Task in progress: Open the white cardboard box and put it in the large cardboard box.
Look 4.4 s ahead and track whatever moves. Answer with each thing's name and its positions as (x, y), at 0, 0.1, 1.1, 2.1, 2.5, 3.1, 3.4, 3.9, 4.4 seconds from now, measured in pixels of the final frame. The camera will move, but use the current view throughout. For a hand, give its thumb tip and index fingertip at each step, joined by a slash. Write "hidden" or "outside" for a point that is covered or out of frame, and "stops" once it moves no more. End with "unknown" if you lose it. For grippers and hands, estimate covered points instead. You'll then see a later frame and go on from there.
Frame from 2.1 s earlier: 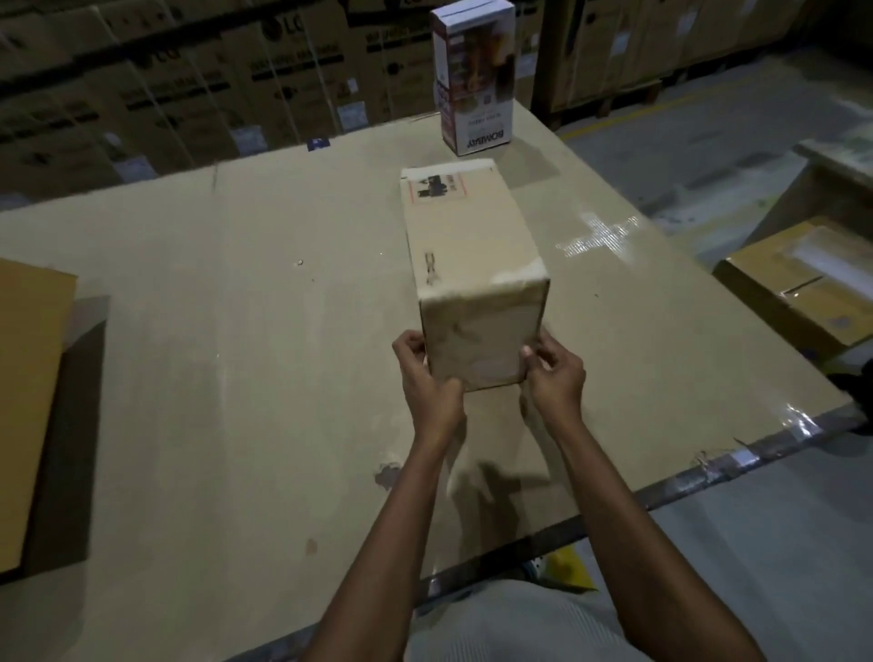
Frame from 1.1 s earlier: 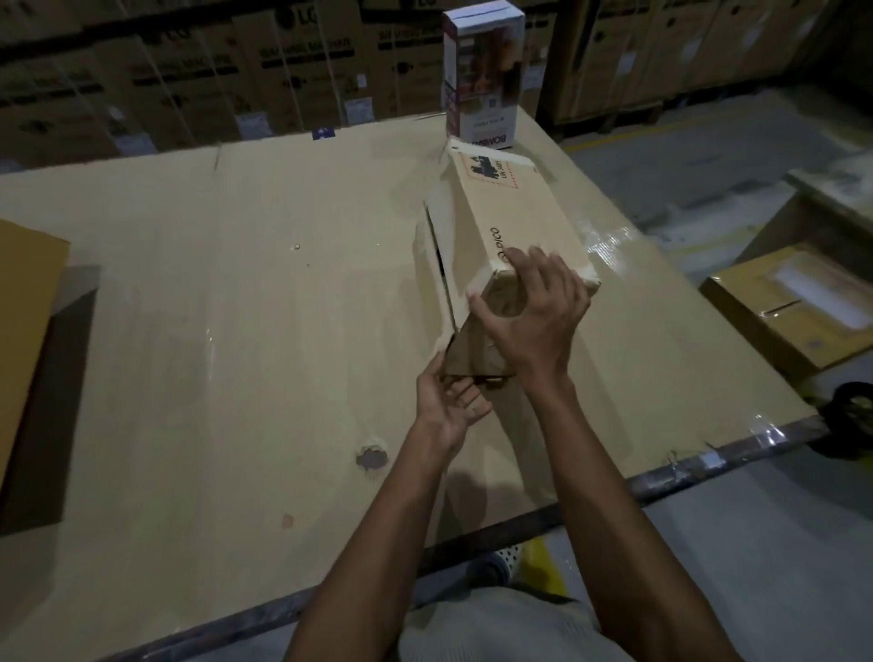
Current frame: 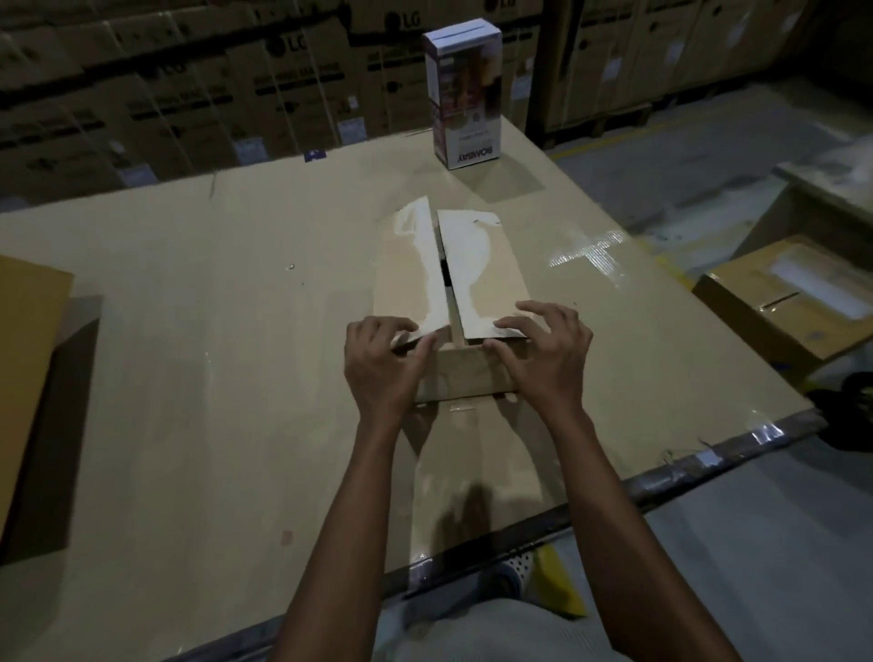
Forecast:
plain pale cardboard box: (453, 300) (454, 304) (453, 302) (449, 319) (449, 308) (446, 302) (445, 327) (448, 282) (436, 318)
left hand: (431, 331)/(411, 330) (392, 311)/(383, 325) (388, 304)/(367, 309) (413, 341)/(418, 326) (444, 255)/(438, 252) (422, 211)/(417, 163) (404, 250)/(405, 206) (372, 264)/(342, 234) (420, 389)/(397, 361)
right hand: (491, 342)/(502, 326) (505, 325)/(516, 320) (539, 291)/(536, 295) (522, 342)/(521, 324) (495, 237)/(494, 228) (454, 175)/(471, 126) (460, 241)/(458, 204) (505, 228)/(522, 207) (474, 396)/(492, 350)

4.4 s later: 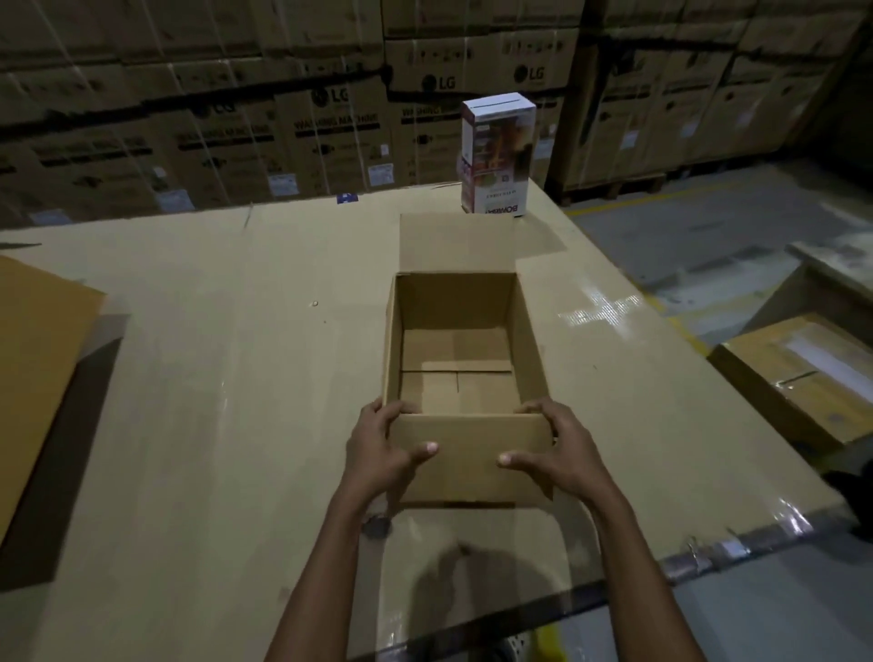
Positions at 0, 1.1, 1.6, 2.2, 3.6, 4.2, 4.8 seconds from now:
plain pale cardboard box: (464, 375) outside outside hidden outside outside outside
left hand: (442, 447)/(421, 416) outside unknown
right hand: (497, 460)/(517, 413) outside outside unknown

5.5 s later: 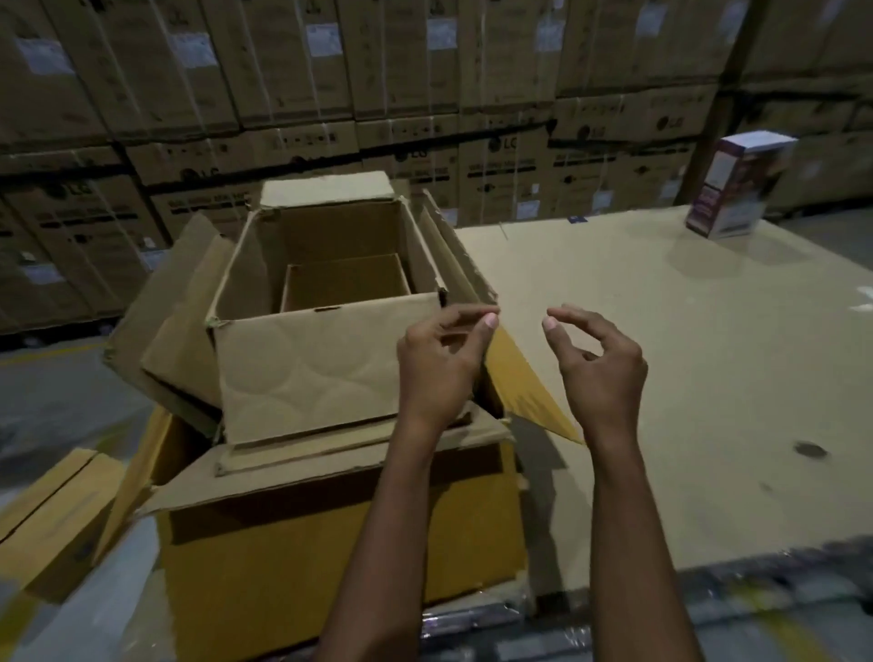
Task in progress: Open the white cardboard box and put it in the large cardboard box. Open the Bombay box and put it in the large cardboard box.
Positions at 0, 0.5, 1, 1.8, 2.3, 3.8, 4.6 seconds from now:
printed Bombay box: (739, 184) (739, 184) (739, 184) (739, 184) (739, 184) (805, 242) (850, 347)
left hand: (489, 317)/(493, 307) (712, 383)/(716, 381) (839, 380)/(839, 382) outside (851, 242)/(799, 229) (843, 223)/(839, 194) outside
right hand: (555, 319)/(553, 307) (737, 371)/(729, 368) outside outside outside outside outside

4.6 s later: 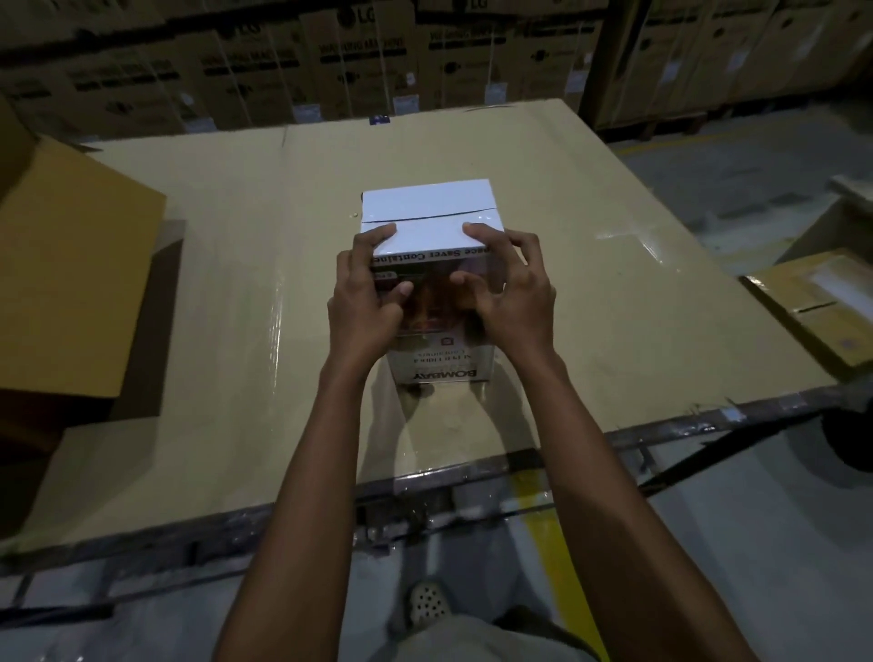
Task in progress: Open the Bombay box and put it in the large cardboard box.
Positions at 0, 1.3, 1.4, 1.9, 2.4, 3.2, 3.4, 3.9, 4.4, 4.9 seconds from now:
printed Bombay box: (436, 283) (366, 399) (373, 398) (400, 372) (417, 375) (374, 371) (378, 374) (397, 370) (392, 378) (374, 348)
left hand: (402, 288)/(387, 231) (284, 424)/(221, 369) (279, 465)/(256, 451) (382, 505)/(402, 515) (357, 496)/(394, 492) (372, 512)/(371, 485) (360, 489)/(386, 478) (343, 479)/(365, 471) (246, 447)/(209, 421) (335, 444)/(292, 403)
right hand: (459, 269)/(476, 227) (402, 454)/(473, 398) (433, 439)/(487, 393) (463, 433)/(453, 418) (452, 486)/(480, 445) (251, 313)/(314, 262) (289, 324)/(329, 297) (374, 365)/(417, 324) (490, 440)/(478, 438) (459, 452)/(460, 453)

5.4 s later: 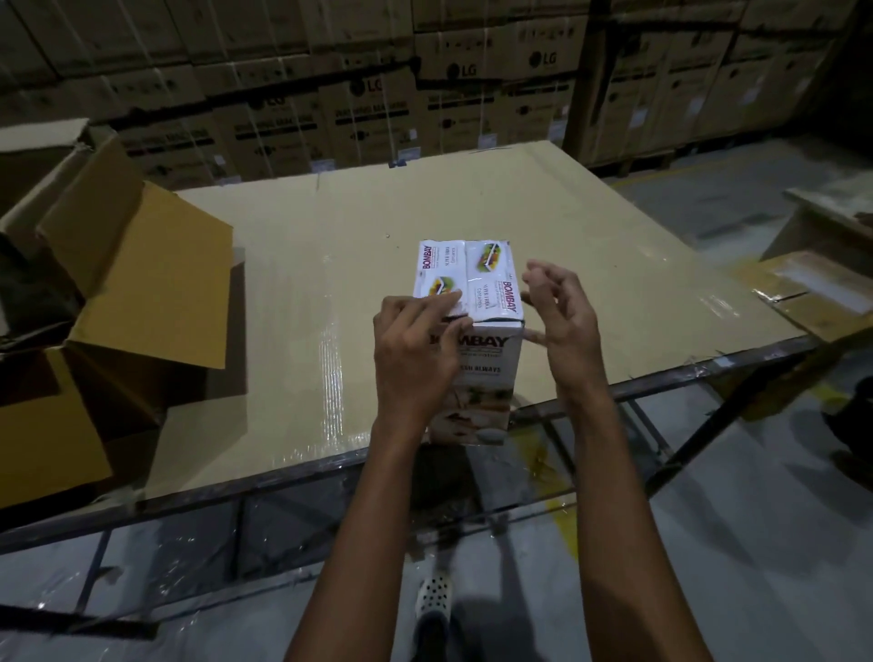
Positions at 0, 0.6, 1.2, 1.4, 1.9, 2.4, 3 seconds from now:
left hand: (460, 320)/(451, 295) (371, 308)/(356, 295) (405, 310)/(409, 301) (445, 284)/(440, 286) (433, 267)/(452, 278) (467, 355)/(462, 322) (446, 286)/(441, 235)
right hand: (530, 276)/(527, 268) (499, 307)/(510, 300) (558, 312)/(559, 303) (559, 302)/(559, 298) (540, 289)/(550, 264) (515, 345)/(522, 302) (505, 317)/(515, 287)

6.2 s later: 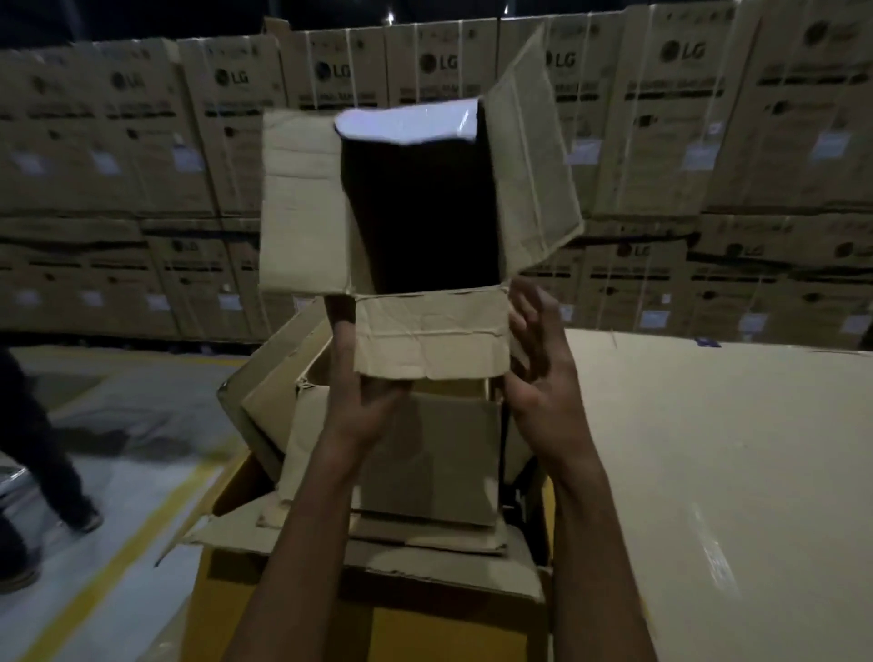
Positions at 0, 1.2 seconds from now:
printed Bombay box: (426, 239) (433, 347)
left hand: (421, 358)/(356, 317) (375, 368)/(384, 352)
right hand: (483, 352)/(512, 280) (448, 385)/(463, 353)

